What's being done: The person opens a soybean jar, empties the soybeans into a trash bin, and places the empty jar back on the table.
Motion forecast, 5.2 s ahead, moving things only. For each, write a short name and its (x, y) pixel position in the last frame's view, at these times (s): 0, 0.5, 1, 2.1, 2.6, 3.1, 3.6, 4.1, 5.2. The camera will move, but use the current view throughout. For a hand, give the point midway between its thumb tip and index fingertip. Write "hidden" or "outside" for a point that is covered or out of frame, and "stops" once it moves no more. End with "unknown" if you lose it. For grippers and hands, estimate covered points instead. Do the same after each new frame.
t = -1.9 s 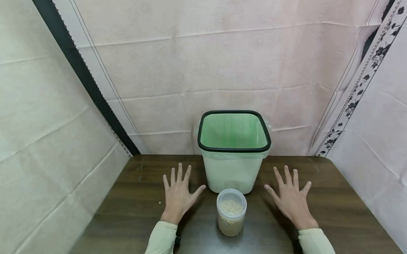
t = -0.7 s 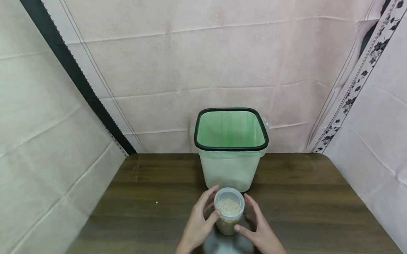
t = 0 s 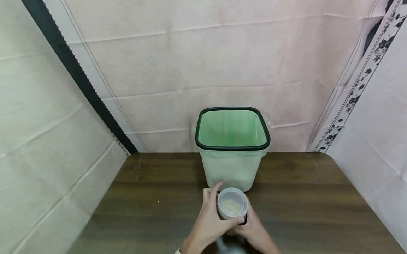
clear plastic jar: (231, 216) (235, 217) (236, 217) (235, 217) (236, 216) (236, 217) (236, 214) (236, 212) (240, 211)
round translucent jar lid: (232, 202) (235, 204) (236, 204) (236, 204) (237, 203) (237, 203) (219, 187) (203, 203) (205, 217)
left hand: (231, 199) (236, 206) (241, 201) (235, 206) (241, 203) (240, 203) (225, 188) (203, 201) (203, 186)

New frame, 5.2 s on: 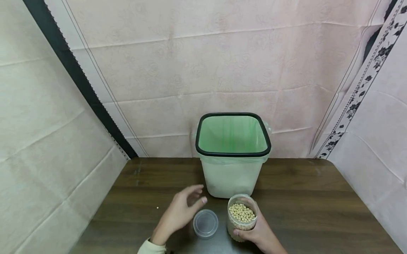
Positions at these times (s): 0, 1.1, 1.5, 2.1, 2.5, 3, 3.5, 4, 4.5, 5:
clear plastic jar: (242, 217) (242, 217) (243, 218) (277, 193) (299, 147) (282, 127) (282, 124) (283, 122) (279, 120) (279, 120)
left hand: (204, 192) (198, 137) stops
right hand: (236, 214) (237, 214) (237, 214) (270, 187) (291, 138) (272, 119) (269, 121) (267, 122) stops

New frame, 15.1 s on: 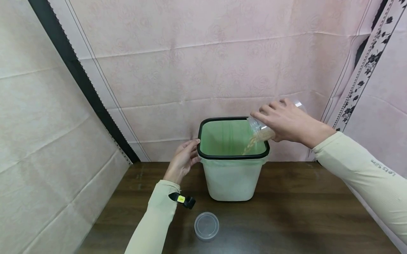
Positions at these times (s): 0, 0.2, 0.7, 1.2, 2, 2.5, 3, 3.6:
clear plastic jar: (275, 119) (275, 119) (273, 119) (270, 108) (265, 121) (283, 137) (266, 202) (243, 217)
right hand: (260, 128) (260, 128) (258, 128) (255, 118) (256, 126) (273, 138) (266, 198) (240, 212)

